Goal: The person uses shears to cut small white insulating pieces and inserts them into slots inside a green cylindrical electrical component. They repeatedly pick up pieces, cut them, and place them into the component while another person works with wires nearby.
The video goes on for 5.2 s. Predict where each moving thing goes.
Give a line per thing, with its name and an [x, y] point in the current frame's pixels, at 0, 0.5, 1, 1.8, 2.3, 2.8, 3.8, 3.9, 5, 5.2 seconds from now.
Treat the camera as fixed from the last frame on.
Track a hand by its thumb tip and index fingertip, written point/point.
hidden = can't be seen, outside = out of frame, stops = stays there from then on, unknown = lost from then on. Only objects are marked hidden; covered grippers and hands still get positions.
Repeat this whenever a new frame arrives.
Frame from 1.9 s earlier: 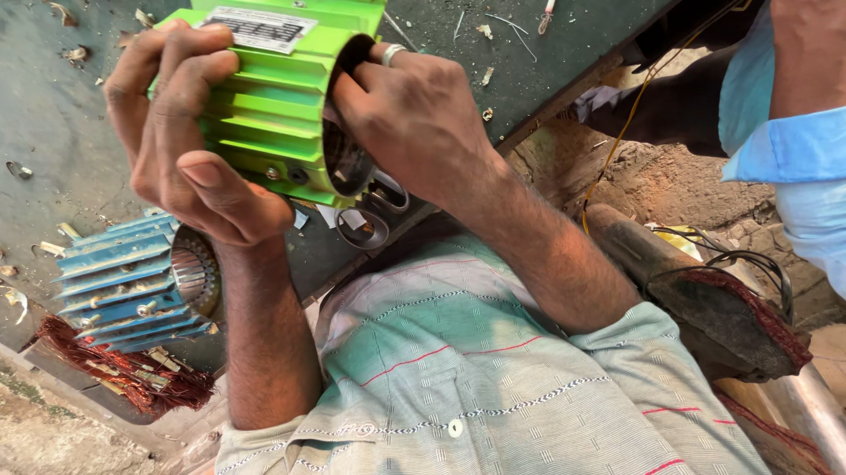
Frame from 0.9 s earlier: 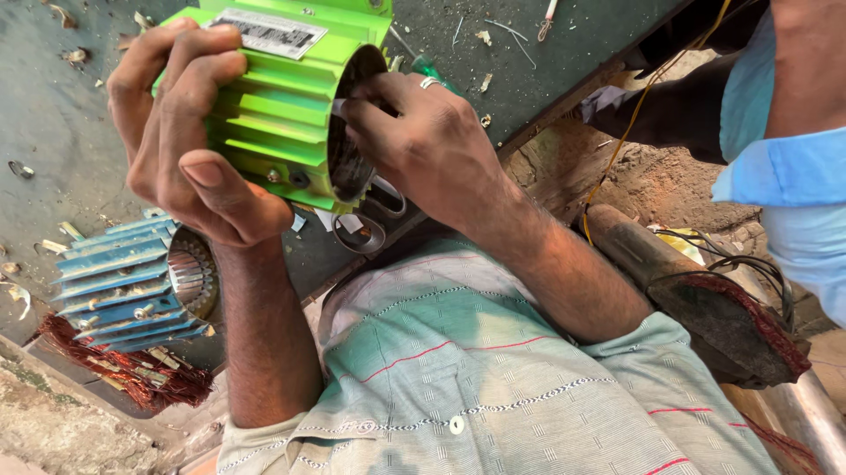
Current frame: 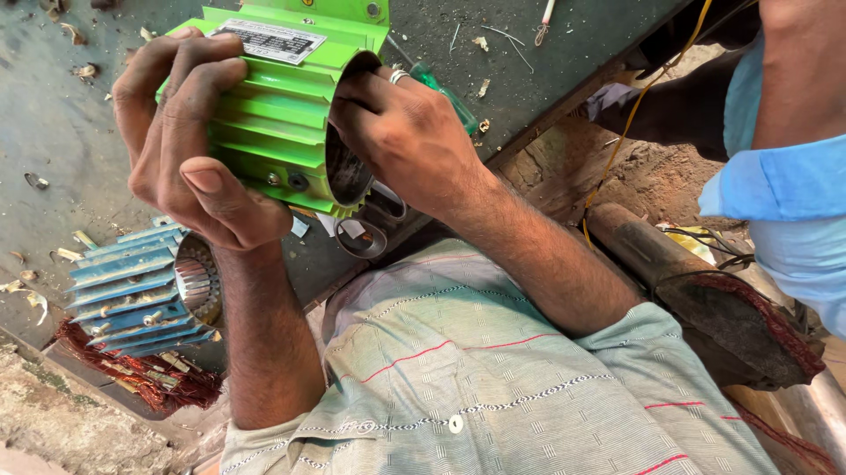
green finned motor housing: [282, 108] [284, 103] [284, 106] [263, 94] [250, 86] [242, 58] [242, 58] [242, 58] [317, 99] [285, 133]
small white insulating piece: [326, 223] [326, 223] [326, 223] [306, 245] [316, 246] [329, 247] [345, 280] [343, 294] [463, 196] [412, 189]
right hand: [347, 129]/[338, 111] [345, 124]/[335, 107] [370, 147]/[337, 111] [340, 257]/[326, 232] [304, 258]/[300, 237] [369, 252]/[371, 232] [375, 272]/[365, 239] [378, 274]/[369, 242] [449, 202]/[456, 167] [402, 200]/[409, 164]

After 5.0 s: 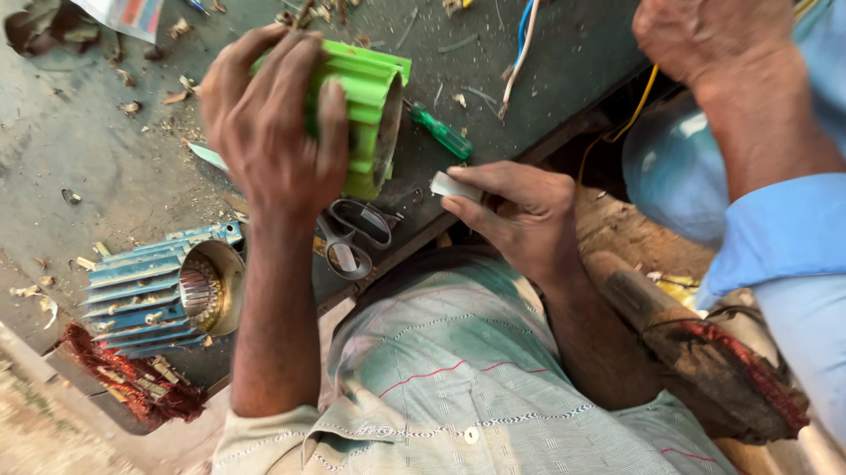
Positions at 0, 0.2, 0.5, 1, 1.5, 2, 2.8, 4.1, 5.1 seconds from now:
green finned motor housing: [337, 116] [313, 138] [321, 147] [322, 140] [318, 141] [317, 142] [316, 143] [292, 147] [264, 207]
small white insulating piece: [455, 187] [414, 182] hidden hidden hidden hidden hidden hidden hidden
left hand: [321, 78]/[306, 38] [292, 144]/[285, 96] [290, 192]/[287, 133] [289, 199]/[282, 141] [285, 201]/[281, 141] [285, 204]/[286, 142] [282, 208]/[282, 145] [278, 196]/[275, 145] [354, 264]/[279, 204]
right hand: [448, 202]/[453, 172] [407, 201]/[413, 169] [362, 176]/[368, 154] [350, 173]/[359, 160] [355, 175]/[357, 164] [363, 174]/[356, 169] [361, 176]/[357, 164] [361, 199]/[352, 186] [460, 51]/[454, 37]

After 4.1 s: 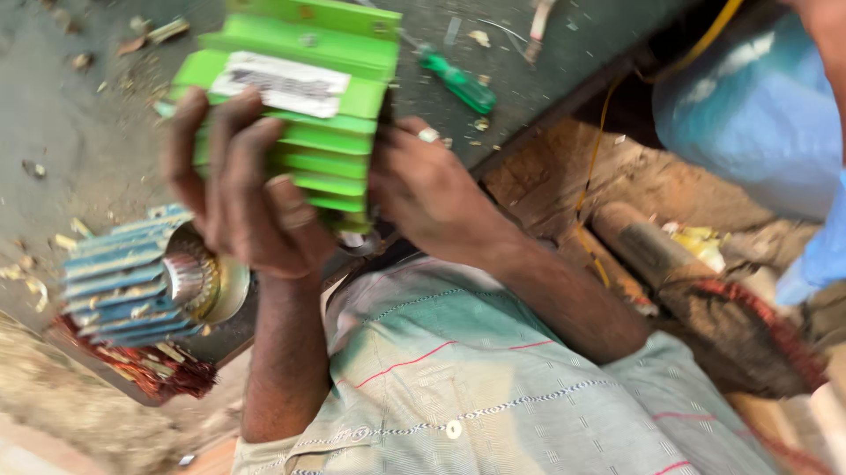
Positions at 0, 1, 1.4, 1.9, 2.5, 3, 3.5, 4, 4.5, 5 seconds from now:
green finned motor housing: [291, 116] [190, 220] [321, 196] [355, 165] [218, 182] [160, 156] [125, 95] stops
small white insulating piece: hidden [269, 240] [269, 240] [269, 240] [269, 240] [273, 236] [250, 245] [227, 260] [336, 261] [319, 260]
left hand: [276, 177]/[266, 112] [368, 256]/[279, 187] [263, 196]/[244, 171] [290, 184]/[282, 160] [169, 147]/[158, 129] [278, 257]/[234, 234] [266, 259]/[237, 251] [223, 286]/[214, 280] [310, 292]/[311, 271] [320, 275]/[321, 272]
right hand: [366, 175]/[353, 159] [492, 0]/outside outside outside [415, 152]/[411, 110] outside [405, 30]/[387, 84] [333, 212]/[337, 213] [339, 283]/[330, 263] [351, 312]/[321, 294]

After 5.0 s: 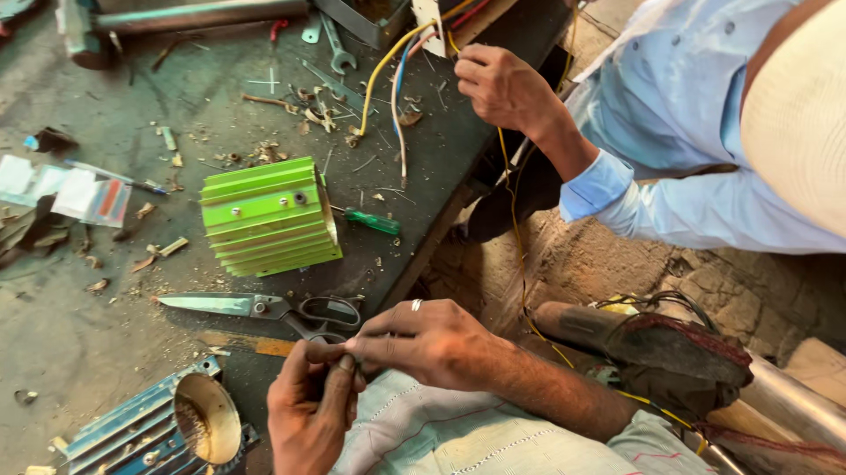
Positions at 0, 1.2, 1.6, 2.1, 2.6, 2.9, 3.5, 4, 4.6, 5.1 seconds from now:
green finned motor housing: [271, 216] [271, 216] [271, 216] [275, 284] [290, 286] [290, 287] [285, 286] [284, 287] [276, 295] [281, 294]
small white insulating piece: [349, 347] [387, 349] [400, 321] [373, 308] hidden hidden hidden hidden hidden hidden
left hand: [350, 360]/[351, 357] [375, 353]/[376, 342] [279, 253]/[259, 236] [258, 304]/[253, 278] [274, 341]/[269, 317] [279, 344]/[272, 322] [278, 347]/[271, 328] [276, 342]/[273, 324] [264, 350]/[262, 327] [265, 346]/[264, 325]
right hand: [378, 361]/[357, 343] [399, 361]/[389, 339] [401, 334]/[396, 315] [364, 316]/[363, 293] [325, 312]/[328, 297] [320, 311]/[325, 297] [321, 319]/[321, 300] [329, 311]/[332, 308] [318, 321]/[313, 309] [327, 318]/[330, 313]

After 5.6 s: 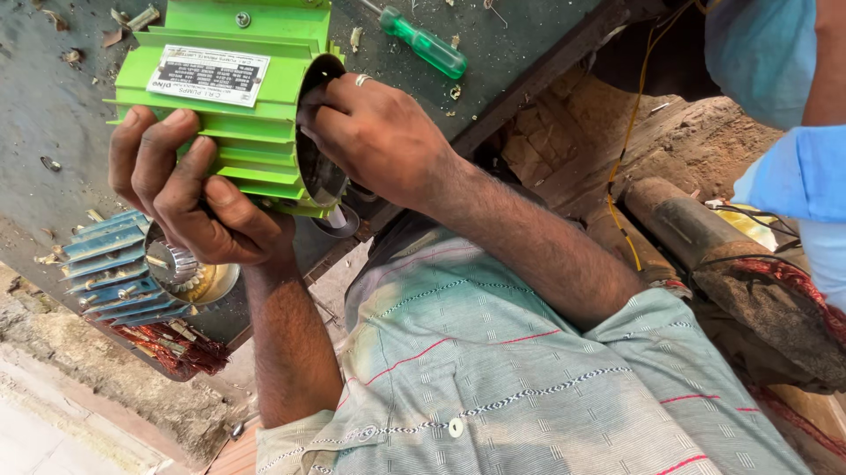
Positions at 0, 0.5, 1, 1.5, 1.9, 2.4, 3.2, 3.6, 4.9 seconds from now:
green finned motor housing: [227, 106] [230, 102] [225, 89] [244, 153] [279, 164] [317, 161] [341, 159] [331, 161] [221, 172]
left hand: [215, 183]/[212, 143] [216, 183]/[211, 144] [220, 169]/[112, 136] [262, 218]/[128, 155] [211, 204]/[170, 176] [257, 200]/[240, 175] [282, 194]/[260, 188] [262, 194]/[251, 179] [147, 187]/[167, 111]
right hand: [308, 134]/[314, 121] [307, 130]/[305, 111] [302, 205]/[294, 160] [339, 169]/[324, 135] [433, 158]/[391, 125] [448, 157]/[405, 106] [483, 166]/[419, 142] [477, 159]/[414, 127] [279, 132]/[288, 83]

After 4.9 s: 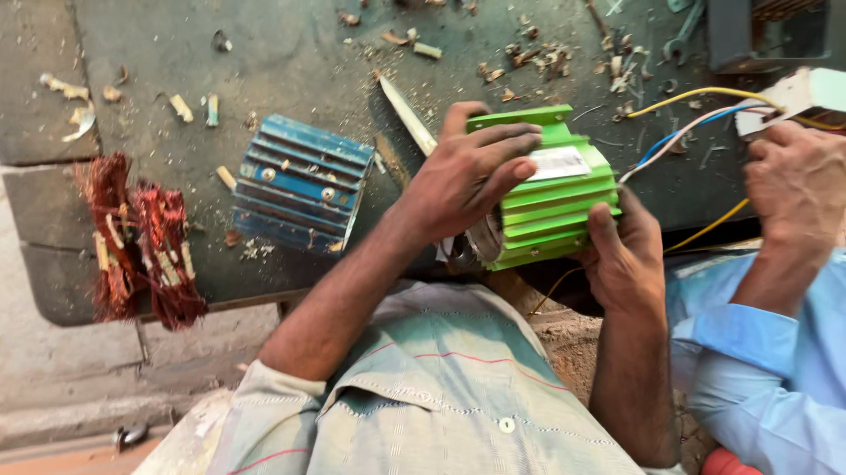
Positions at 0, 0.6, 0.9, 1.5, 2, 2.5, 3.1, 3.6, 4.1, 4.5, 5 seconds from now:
green finned motor housing: [542, 189] [502, 126] [507, 138] [530, 115] [522, 109] [513, 124] [486, 128] stops
green-handled screwdriver: [546, 138] [546, 138] [546, 138] [587, 182] [580, 196] [715, 243] [505, 249] [488, 243] [489, 239] stops
left hand: [531, 165]/[536, 140] [449, 160]/[446, 125] [486, 173]/[447, 128] [523, 111]/[518, 68] [521, 88]/[513, 64] [484, 135]/[492, 99] [471, 165]/[470, 131] [468, 164]/[467, 130] [469, 165]/[467, 132] [469, 164]/[467, 131] [473, 164]/[472, 127]
right hand: [604, 205]/[585, 184] [515, 48]/[515, 72] [508, 51]/[508, 74] [583, 188]/[605, 175] [581, 217]/[605, 219] [768, 272]/[757, 235] [521, 339]/[513, 325] [476, 324]/[485, 309] [471, 315]/[484, 307] [471, 309]/[483, 300] [452, 304]/[464, 295]

